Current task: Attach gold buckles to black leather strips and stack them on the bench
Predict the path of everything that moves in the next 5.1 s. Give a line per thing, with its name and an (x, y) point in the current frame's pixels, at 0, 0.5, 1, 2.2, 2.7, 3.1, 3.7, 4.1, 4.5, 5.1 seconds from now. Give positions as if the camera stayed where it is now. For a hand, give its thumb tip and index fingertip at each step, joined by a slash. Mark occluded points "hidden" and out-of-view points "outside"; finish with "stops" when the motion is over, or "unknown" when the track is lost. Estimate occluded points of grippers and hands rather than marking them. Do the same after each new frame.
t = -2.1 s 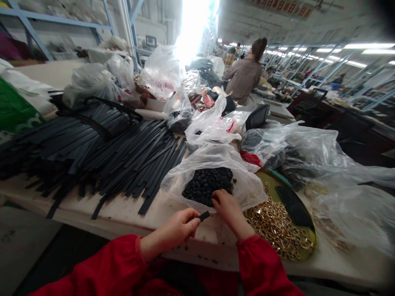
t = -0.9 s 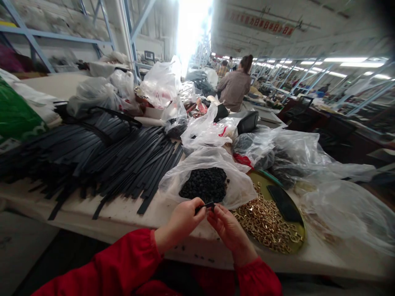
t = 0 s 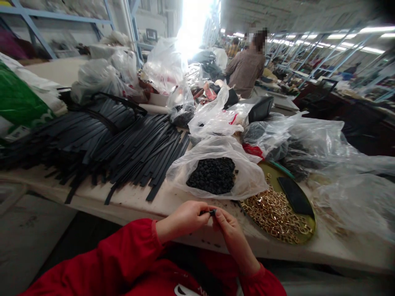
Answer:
black leather strip: (204, 213) (203, 221) (205, 231) (200, 239) (203, 243) (203, 241) (197, 207) (193, 204) stops
black leather strip: hidden hidden hidden hidden hidden hidden hidden (165, 162) (168, 181) (193, 232)
small black loop: (212, 213) (209, 222) (204, 227) (204, 238) (206, 241) hidden hidden hidden hidden hidden
left hand: (209, 214)/(215, 216) (206, 226)/(210, 214) (203, 227)/(211, 215) (202, 243)/(203, 246) (207, 245)/(204, 248) (207, 248)/(204, 250) (175, 184)/(174, 186) (170, 158)/(167, 157) (180, 188)/(179, 186) (210, 226)/(212, 224)
right hand: (216, 211)/(208, 209) (216, 221)/(212, 221) (208, 229)/(204, 225) (210, 231)/(210, 236) (208, 240)/(208, 244) (210, 241)/(203, 236) (219, 211)/(225, 205) (222, 209)/(225, 206) (227, 215)/(221, 208) (223, 201)/(218, 198)

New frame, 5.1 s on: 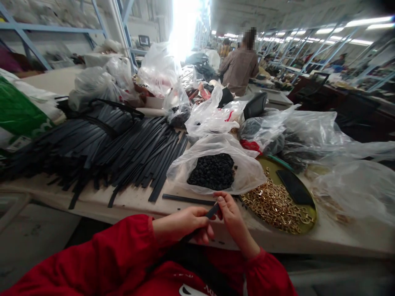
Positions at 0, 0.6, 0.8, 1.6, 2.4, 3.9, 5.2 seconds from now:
black leather strip: (196, 228) (190, 213) (190, 215) (194, 212) (193, 223) (199, 221) (194, 242)
small black loop: hidden hidden (218, 178) (208, 209) (219, 213) (222, 213) (215, 221)
left hand: (212, 220)/(215, 218) (201, 204)/(205, 202) (201, 206)/(206, 203) (206, 206)/(204, 211) (205, 211)/(210, 215) (206, 217)/(209, 223) (209, 232)/(213, 237)
right hand: (223, 195)/(218, 194) (217, 181)/(216, 180) (218, 180)/(217, 180) (208, 210)/(211, 216) (218, 213)/(217, 213) (225, 215)/(224, 212) (218, 218)/(215, 221)

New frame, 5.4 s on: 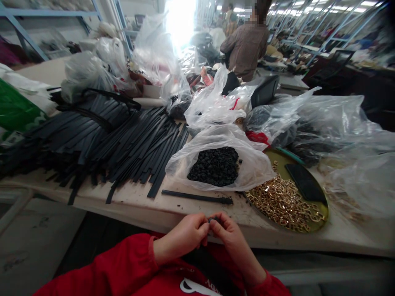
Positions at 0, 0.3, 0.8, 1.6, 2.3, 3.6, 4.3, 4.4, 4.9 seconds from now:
black leather strip: (201, 229) (199, 223) (201, 219) (210, 203) (202, 210) (200, 221) (204, 219) (204, 219) (201, 226)
gold buckle: hidden hidden (250, 199) (245, 199) (216, 220) (217, 214) (208, 218) (208, 218) (205, 226)
left hand: (209, 226)/(207, 236) (209, 227)/(206, 235) (212, 224)/(208, 229) (219, 205)/(217, 214) (216, 213)/(211, 217) (206, 223)/(204, 230) (210, 222)/(204, 229) (211, 222)/(204, 227) (208, 230)/(200, 231)
right hand: (212, 221)/(211, 222) (223, 212)/(221, 215) (253, 205)/(250, 205) (248, 199)/(244, 203) (220, 219)/(217, 221) (217, 215)/(219, 211) (209, 224)/(210, 216) (209, 224)/(209, 217) (211, 227)/(208, 227)

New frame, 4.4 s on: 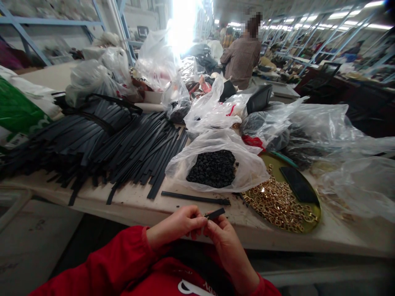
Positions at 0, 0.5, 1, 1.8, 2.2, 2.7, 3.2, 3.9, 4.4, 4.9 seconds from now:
black leather strip: (202, 218) (200, 224) (198, 222) (197, 208) (191, 203) (190, 209) (193, 196) (194, 207) (197, 211) (197, 217)
gold buckle: (207, 217) (204, 224) (204, 221) (200, 208) hidden hidden hidden hidden hidden hidden
small black loop: hidden hidden hidden hidden hidden hidden (208, 192) (206, 204) (207, 209) (205, 215)
left hand: (209, 221)/(202, 226) (207, 228)/(198, 229) (203, 225)/(201, 228) (201, 209)/(205, 204) (198, 204)/(198, 206) (197, 208)/(196, 211) (202, 196)/(202, 198) (196, 209)/(199, 215) (199, 211)/(200, 217) (199, 216)/(199, 225)
right hand: (207, 222)/(208, 216) (209, 225)/(206, 226) (207, 220)/(206, 227) (207, 205)/(205, 207) (224, 178)/(223, 179) (227, 175)/(223, 177) (211, 193)/(211, 191) (208, 206)/(208, 205) (209, 210)/(210, 210) (207, 216)/(208, 213)

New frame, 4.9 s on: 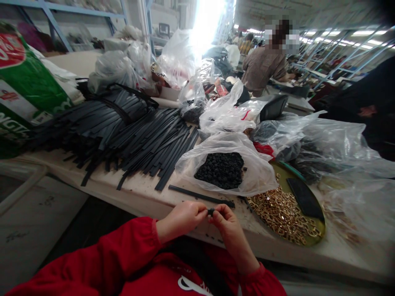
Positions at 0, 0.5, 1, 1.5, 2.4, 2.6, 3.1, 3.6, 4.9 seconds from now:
black leather strip: (204, 213) (202, 214) (202, 214) (202, 216) (198, 223) (197, 221) (197, 234) (198, 240) (199, 250)
gold buckle: hidden hidden hidden (204, 212) (210, 227) hidden hidden hidden hidden
small black loop: (211, 212) (211, 214) (209, 212) (207, 215) (206, 222) (206, 223) (203, 235) (204, 241) (207, 251)
left hand: (206, 211)/(204, 221) (205, 217)/(211, 214) (205, 214)/(205, 217) (205, 220)/(209, 213) (207, 227)/(199, 222) (204, 227)/(207, 226) (202, 240)/(209, 226) (204, 241)/(205, 242) (207, 253)/(200, 266)
right hand: (214, 213)/(215, 211) (216, 213)/(214, 210) (212, 212)/(211, 209) (211, 216)/(210, 217) (210, 227)/(209, 227) (211, 221)/(214, 228) (208, 232)/(209, 235) (208, 237)/(208, 241) (213, 244)/(209, 250)

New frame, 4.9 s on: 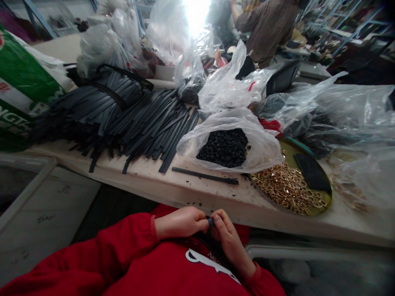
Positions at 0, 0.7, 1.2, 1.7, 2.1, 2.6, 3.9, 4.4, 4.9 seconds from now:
black leather strip: (204, 222) (203, 217) (205, 215) (193, 213) (194, 213) (197, 216) (203, 175) stops
black leather strip: hidden hidden hidden hidden hidden hidden (170, 145) (187, 181) (184, 185)
small black loop: (210, 222) (209, 216) (213, 214) hidden hidden hidden hidden hidden hidden
left hand: (210, 224)/(205, 234) (208, 219)/(203, 229) (212, 220)/(205, 223) (211, 219)/(210, 213) (208, 219)/(208, 218) (210, 219)/(209, 223) (171, 145)/(171, 148) (206, 198)/(206, 199) (200, 170)/(206, 172)
right hand: (216, 216)/(213, 222) (215, 214)/(211, 215) (217, 219)/(216, 219) (221, 222)/(218, 219) (216, 225)/(212, 223) (220, 221)/(217, 220) (232, 180)/(234, 175) (217, 187)/(216, 192) (223, 158)/(220, 159)

